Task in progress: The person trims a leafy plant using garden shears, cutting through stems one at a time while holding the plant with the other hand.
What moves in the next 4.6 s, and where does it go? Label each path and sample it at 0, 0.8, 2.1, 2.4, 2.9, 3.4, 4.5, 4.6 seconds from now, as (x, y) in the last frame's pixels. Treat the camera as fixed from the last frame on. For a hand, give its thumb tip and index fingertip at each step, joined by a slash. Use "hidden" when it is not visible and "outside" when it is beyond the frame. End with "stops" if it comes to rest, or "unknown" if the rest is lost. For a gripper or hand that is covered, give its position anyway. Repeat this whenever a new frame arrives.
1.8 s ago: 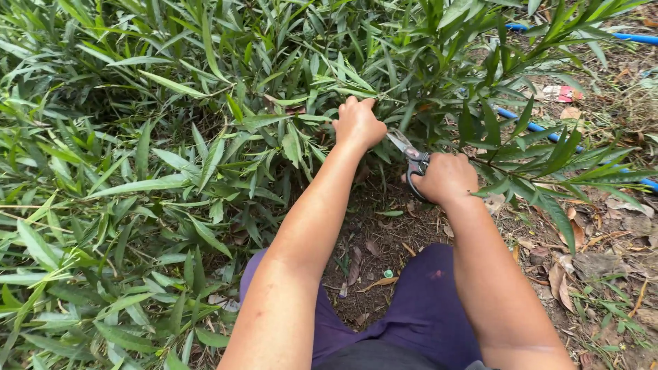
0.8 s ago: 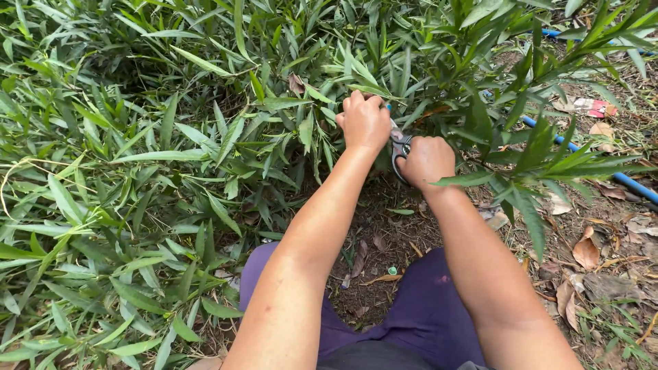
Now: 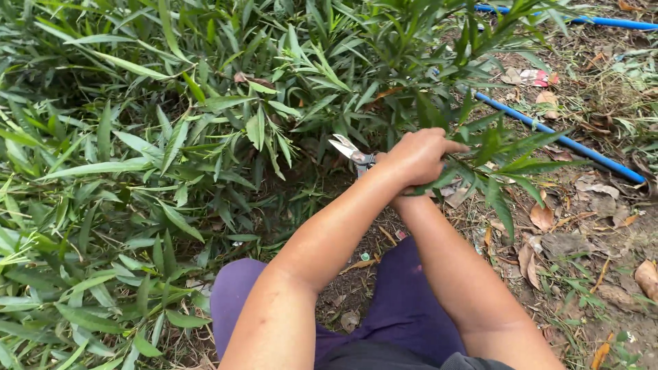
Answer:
garden shears with dark handles: (359, 158) (369, 170) (396, 139) (390, 139) (430, 144) (454, 122) (431, 130) (428, 130)
leafy sprig with long leaves: (504, 166) (513, 173) (377, 48) (340, 45) (356, 73) (379, 80) (396, 78) (395, 75)
left hand: (437, 161)/(455, 150) (452, 175)/(455, 174) (361, 98)/(355, 85) (349, 92)/(343, 80) (385, 107)/(371, 92) (414, 96)/(415, 80) (405, 100)/(411, 91) (402, 96)/(408, 86)
right hand: (365, 174)/(369, 151) (376, 185)/(383, 169) (401, 160)/(420, 149) (395, 161)/(412, 155) (419, 169)/(449, 162) (442, 148)/(478, 148) (436, 151)/(459, 147) (432, 153)/(452, 149)

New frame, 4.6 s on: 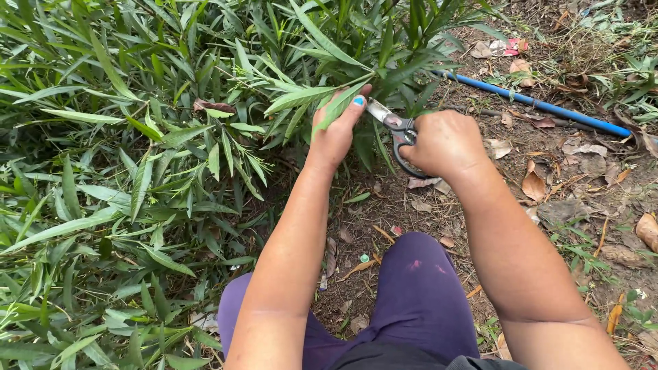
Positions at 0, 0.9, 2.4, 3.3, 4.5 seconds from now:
garden shears with dark handles: (397, 126) (401, 158) (384, 97) (374, 102) (370, 89)
leafy sprig with long leaves: (314, 105) (308, 133) hidden hidden hidden
left hand: (361, 98)/(367, 86) (342, 149)/(347, 143) (340, 88)/(344, 66) (317, 80)/(312, 53) (322, 116)/(300, 91)
right hand: (405, 150)/(424, 142) (420, 169)/(428, 157) (392, 123)/(415, 107) (370, 127)/(400, 118) (362, 105)/(387, 98)

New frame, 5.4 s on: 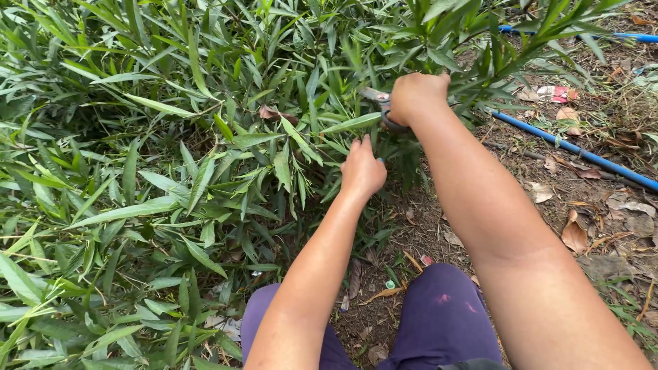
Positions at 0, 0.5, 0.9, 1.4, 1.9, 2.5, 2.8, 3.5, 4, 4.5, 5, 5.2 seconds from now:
garden shears with dark handles: (385, 102) (455, 115) (474, 87) (434, 77) (430, 93) (435, 78) (427, 82) (473, 139) (515, 117) (496, 79) (512, 125) (526, 163)
bushy leafy stem tip: (437, 26) (437, 26) (437, 26) (450, 6) outside (423, 9) (365, 8) (370, 125) (434, 249) stops
left hand: (379, 163)/(362, 136) (391, 124)/(382, 85) (445, 66)/(437, 27) (423, 75)/(418, 41) (424, 29)/(409, 28) (431, 41)/(412, 42) (409, 41)/(391, 45) (418, 199)/(398, 192) (437, 171)/(431, 148) (445, 124)/(441, 98) (444, 131)/(446, 124) (442, 135)/(444, 129)
right hand: (395, 117)/(408, 100) (453, 138)/(474, 131) (472, 112)/(504, 102) (438, 104)/(465, 85) (436, 114)/(449, 105) (434, 104)/(463, 86) (441, 103)/(448, 98) (469, 162)/(489, 158) (505, 134)/(529, 139) (488, 102)/(515, 105) (511, 145)/(521, 137) (523, 182)/(540, 175)

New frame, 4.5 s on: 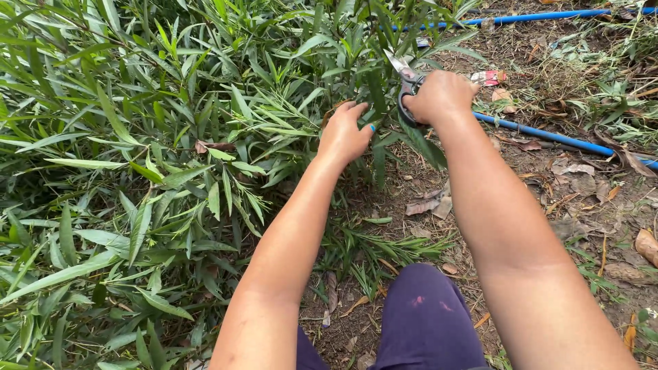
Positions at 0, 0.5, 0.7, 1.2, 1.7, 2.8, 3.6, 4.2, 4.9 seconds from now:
garden shears with dark handles: (409, 78) (430, 118) (452, 150) (389, 106) (361, 101) (337, 117) (365, 56) outside outside
left hand: (370, 127)/(363, 104) (373, 134)/(376, 127) (373, 137)/(375, 132) (371, 153)/(374, 149) (365, 169)/(367, 167) (320, 138)/(322, 134) (319, 64)/(314, 27) outside outside
right hand: (407, 100)/(433, 98) (433, 136)/(442, 127) (452, 168)/(467, 159) (391, 128)/(416, 117) (363, 119)/(382, 105) (346, 134)/(360, 122) (362, 91)/(400, 80) outside outside

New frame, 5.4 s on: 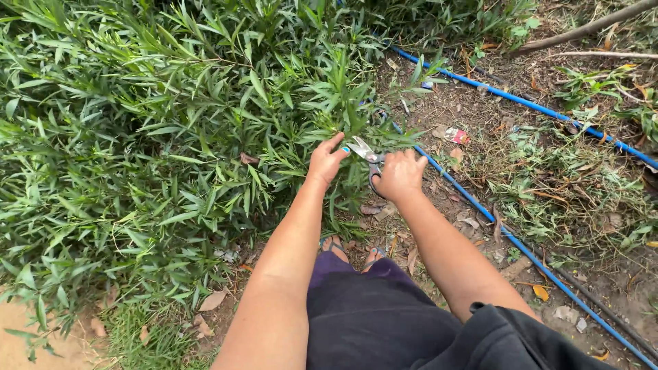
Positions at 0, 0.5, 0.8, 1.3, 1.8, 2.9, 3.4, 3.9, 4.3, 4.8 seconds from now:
garden shears with dark handles: (372, 159) (364, 150) (364, 152) (363, 139) (377, 147) (397, 151) (367, 148) (388, 145) (391, 150) (369, 139)
left hand: (347, 151)/(342, 133) (329, 135)/(324, 121) (325, 131)/(322, 119) (314, 128)/(297, 111) (348, 123)/(345, 118) (370, 132)/(372, 126) (350, 134)/(352, 129) (378, 175)/(378, 155) (359, 134)/(356, 134) (350, 120)/(346, 123)
right hand: (377, 176)/(393, 161) (370, 168)/(381, 160) (369, 166)/(383, 154) (371, 155)/(380, 145) (381, 165)/(396, 149) (402, 167)/(416, 155) (374, 162)/(385, 153) (392, 162)/(406, 153) (395, 167)/(409, 154) (372, 155)/(385, 142)

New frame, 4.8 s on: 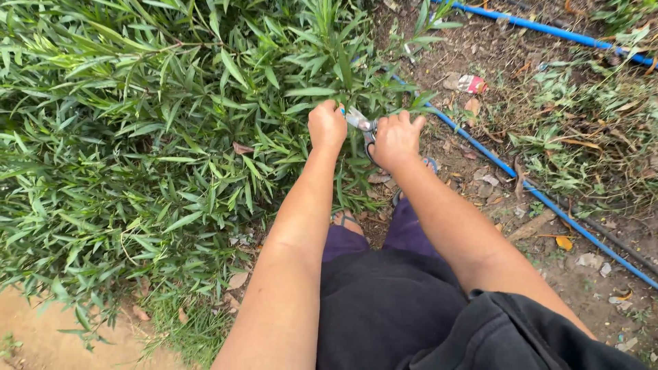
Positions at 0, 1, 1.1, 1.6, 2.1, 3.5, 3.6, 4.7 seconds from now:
garden shears with dark handles: (366, 127) (388, 123) (383, 122) (363, 113) (376, 80) (401, 118) (398, 127) (410, 132)
left hand: (341, 108)/(337, 111) (355, 107)/(358, 106) (349, 105)/(350, 106) (333, 98)/(336, 93) (354, 49)/(324, 32) (360, 138)/(356, 136) (355, 141)/(353, 137) (385, 102)/(392, 83)
right hand: (371, 147)/(385, 128) (391, 142)/(409, 126) (387, 139)/(402, 122) (378, 120)/(380, 118) (381, 99)/(397, 86) (411, 135)/(420, 118) (411, 141)/(418, 126) (412, 152)/(428, 140)

